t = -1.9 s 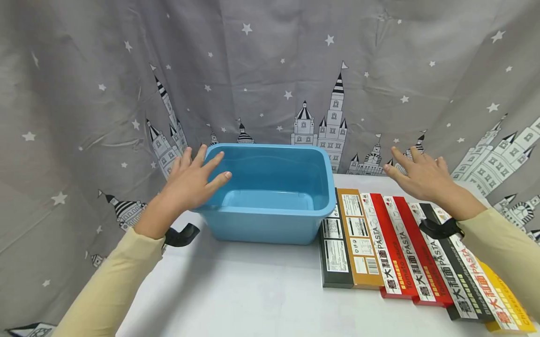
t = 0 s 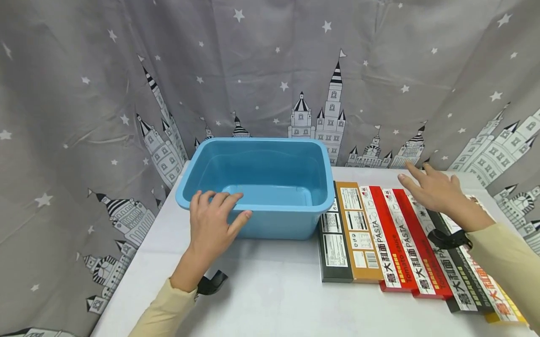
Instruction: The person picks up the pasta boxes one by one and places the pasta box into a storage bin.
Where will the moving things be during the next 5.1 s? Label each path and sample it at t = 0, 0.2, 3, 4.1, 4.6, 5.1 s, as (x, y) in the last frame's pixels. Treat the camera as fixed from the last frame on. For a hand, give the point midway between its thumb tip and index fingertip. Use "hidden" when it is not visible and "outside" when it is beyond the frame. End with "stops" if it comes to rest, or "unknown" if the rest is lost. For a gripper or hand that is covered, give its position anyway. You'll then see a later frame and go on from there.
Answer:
right hand: (393, 168) (398, 169) (502, 262) unknown

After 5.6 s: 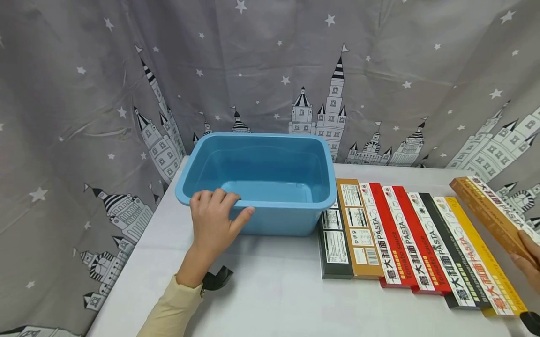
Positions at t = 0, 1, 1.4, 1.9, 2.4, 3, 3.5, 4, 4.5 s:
brown and white pasta box: (498, 217) (430, 155) (395, 140) (357, 129) (313, 133) (273, 147) (259, 161) (253, 169) (257, 176)
right hand: (505, 233) (441, 176) (408, 160) (374, 150) (331, 149) (286, 155) (263, 165) (256, 171) (260, 178)

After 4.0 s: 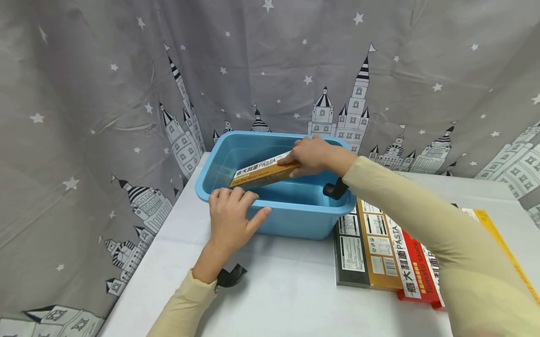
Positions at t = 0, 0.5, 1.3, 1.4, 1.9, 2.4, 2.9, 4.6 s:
brown and white pasta box: (271, 168) (274, 176) (276, 180) (276, 180) (283, 189) stops
right hand: (274, 171) (278, 178) (282, 181) (283, 181) (285, 172) (283, 171) (326, 151) (519, 263)

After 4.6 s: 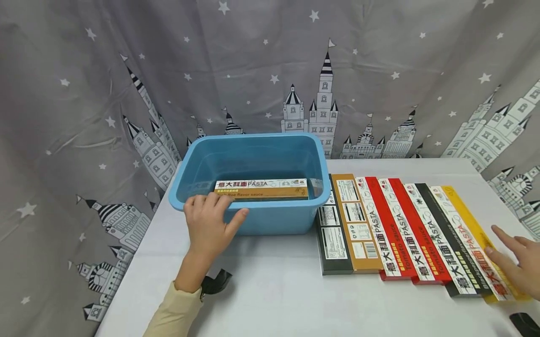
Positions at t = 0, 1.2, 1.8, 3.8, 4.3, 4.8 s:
yellow and white pasta box: (473, 238) (463, 226) hidden (472, 207) (442, 171) (382, 142)
right hand: (479, 231) (471, 252) unknown

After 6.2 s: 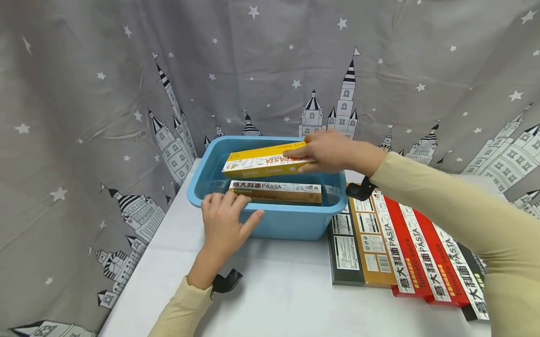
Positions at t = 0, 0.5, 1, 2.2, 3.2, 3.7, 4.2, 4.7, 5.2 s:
yellow and white pasta box: (272, 160) (263, 167) (266, 173) (269, 177) (269, 178) (274, 185) stops
right hand: (281, 164) (266, 170) (268, 175) (276, 179) (280, 177) (280, 174) (276, 172) (297, 160) (356, 167)

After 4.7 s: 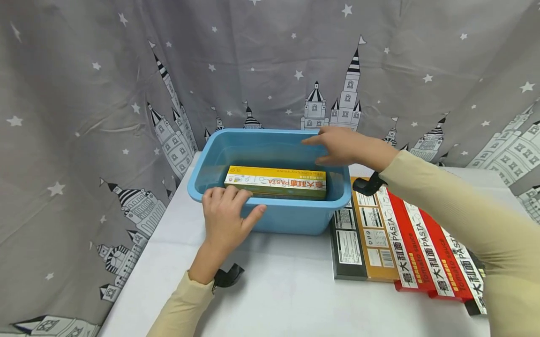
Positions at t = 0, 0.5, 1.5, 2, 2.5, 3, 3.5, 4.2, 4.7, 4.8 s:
black and white pasta box: (467, 263) (467, 263) (467, 263) (467, 263) (469, 243) (467, 240) (467, 232) stops
right hand: (299, 154) (360, 161) (456, 230) (455, 248) (451, 254) (455, 249) (458, 244) stops

